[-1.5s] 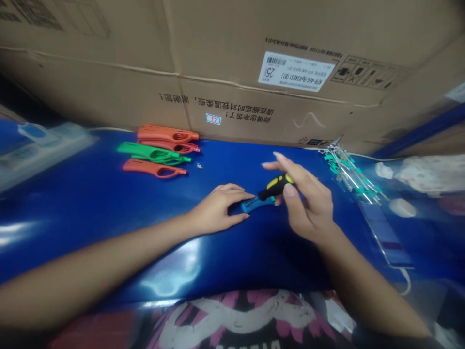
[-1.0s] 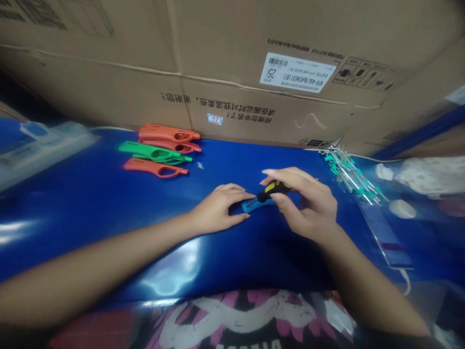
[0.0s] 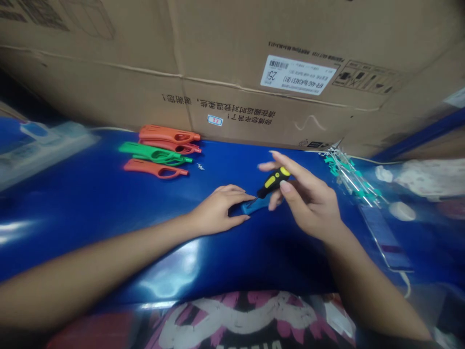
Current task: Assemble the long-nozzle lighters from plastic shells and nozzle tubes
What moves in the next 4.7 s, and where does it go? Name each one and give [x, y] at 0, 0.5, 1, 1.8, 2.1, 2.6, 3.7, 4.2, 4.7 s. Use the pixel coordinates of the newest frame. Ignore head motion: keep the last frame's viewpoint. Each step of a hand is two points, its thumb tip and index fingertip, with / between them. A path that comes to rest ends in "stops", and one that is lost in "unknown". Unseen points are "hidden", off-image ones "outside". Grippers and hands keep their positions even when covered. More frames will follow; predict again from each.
black and yellow screwdriver: [272, 183] [273, 189] [273, 185] [273, 191] [274, 189] [271, 187] [273, 191] [272, 193] [270, 189]
right hand: [281, 186]/[271, 156] [269, 195]/[266, 175] [284, 186]/[275, 159] [287, 193]/[269, 165] [284, 188]/[272, 161] [279, 188]/[266, 165] [277, 192]/[272, 178] [278, 193]/[269, 169] [274, 193]/[263, 167]

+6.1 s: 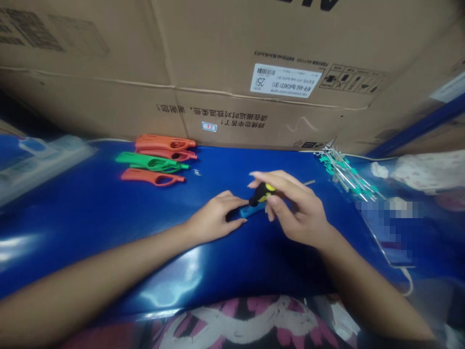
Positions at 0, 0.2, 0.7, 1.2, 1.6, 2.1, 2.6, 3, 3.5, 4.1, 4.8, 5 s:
blue long-nozzle lighter: [251, 209] [246, 211] [252, 209] [268, 214] [263, 203] [250, 160] [250, 152] stops
black and yellow screwdriver: [261, 193] [262, 203] [266, 191] [254, 208] [307, 174] [331, 170] [334, 174] [331, 176] [334, 180] [338, 186] stops
orange lighter shell half: hidden hidden hidden hidden hidden hidden hidden hidden hidden [186, 158] [253, 204] [251, 201]
left hand: [246, 220]/[255, 206] [246, 220]/[252, 210] [246, 220]/[254, 206] [247, 217]/[251, 213] [240, 211]/[246, 198] [231, 168]/[234, 161] [238, 156]/[236, 148] [233, 151]/[233, 146] [184, 154]/[179, 153] [188, 147]/[190, 151] [239, 209]/[244, 190] [237, 207]/[241, 192]
right hand: [269, 198]/[251, 178] [256, 207]/[248, 189] [262, 195]/[256, 175] [245, 215]/[239, 199] [298, 174]/[321, 163] [325, 173]/[329, 173] [329, 181]/[326, 177] [326, 180]/[326, 176] [299, 180]/[297, 179] [293, 179]/[290, 178] [269, 213]/[274, 209] [267, 211]/[273, 207]

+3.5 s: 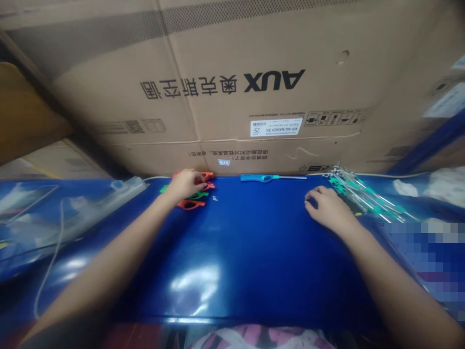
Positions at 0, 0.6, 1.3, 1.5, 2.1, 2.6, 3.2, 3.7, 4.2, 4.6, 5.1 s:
orange lighter shell half: hidden [207, 187] [261, 224] [259, 221] [262, 239] [260, 237] [259, 235] [260, 235] [262, 232] stops
left hand: [206, 184]/[202, 184] [209, 179]/[210, 181] [249, 228]/[252, 212] [247, 227]/[251, 213] [247, 224]/[248, 208] [245, 235]/[256, 224] [248, 234]/[253, 224] [252, 244]/[255, 223] [251, 241]/[254, 223] [251, 240]/[252, 226] [250, 238]/[251, 229]
right hand: [307, 202]/[306, 201] [300, 201]/[297, 200] [277, 233]/[281, 229] [275, 231]/[280, 227] [276, 226]/[285, 232] [273, 228]/[269, 226] [272, 226]/[268, 226] [272, 225]/[270, 225] [302, 193]/[301, 194] [357, 198]/[362, 195] [355, 198]/[359, 198]

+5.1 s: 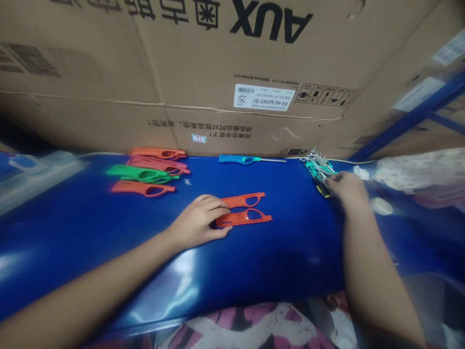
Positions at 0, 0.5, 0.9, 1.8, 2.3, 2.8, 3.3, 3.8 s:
orange lighter shell half: [243, 218] [242, 218] [242, 218] [233, 219] stops
orange lighter shell half: [240, 201] [240, 201] [240, 201] [234, 201] [229, 199] stops
metal nozzle tube with teal collar and wires: hidden hidden [325, 178] [298, 168] [257, 205] [257, 205] [254, 216] [255, 217]
left hand: [230, 227]/[231, 217] [231, 227]/[227, 217] [230, 227]/[227, 218] [219, 225]/[221, 217] [223, 216]/[220, 188] [220, 216]/[225, 208] [221, 217]/[224, 211] [220, 219]/[226, 215]
right hand: [326, 182]/[329, 182] [326, 179]/[326, 183] [316, 178]/[323, 182] [296, 172]/[295, 173] [258, 209]/[248, 202] [257, 211]/[257, 209] [257, 217]/[252, 217] [258, 219]/[252, 220]

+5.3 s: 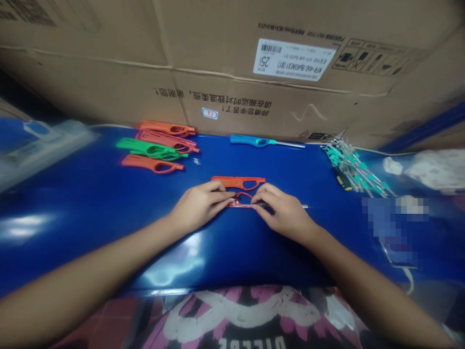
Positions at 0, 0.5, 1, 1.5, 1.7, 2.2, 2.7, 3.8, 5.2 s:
metal nozzle tube with teal collar and wires: [254, 206] [255, 205] [256, 205] [256, 206] [257, 207] [258, 207] [257, 206] [268, 202] [279, 203]
left hand: [231, 202]/[236, 196] [232, 200]/[236, 196] [232, 202]/[238, 196] [232, 200]/[237, 195] [231, 202]/[237, 197] [232, 204]/[231, 201] [221, 209]/[233, 197] [236, 210]/[242, 201] [232, 211]/[242, 203]
right hand: [256, 206]/[253, 205] [254, 208]/[251, 205] [252, 209]/[250, 208] [255, 212]/[257, 212] [255, 211]/[257, 211] [256, 210]/[255, 211] [254, 211]/[254, 211] [254, 207]/[246, 203] [328, 156]/[328, 157]

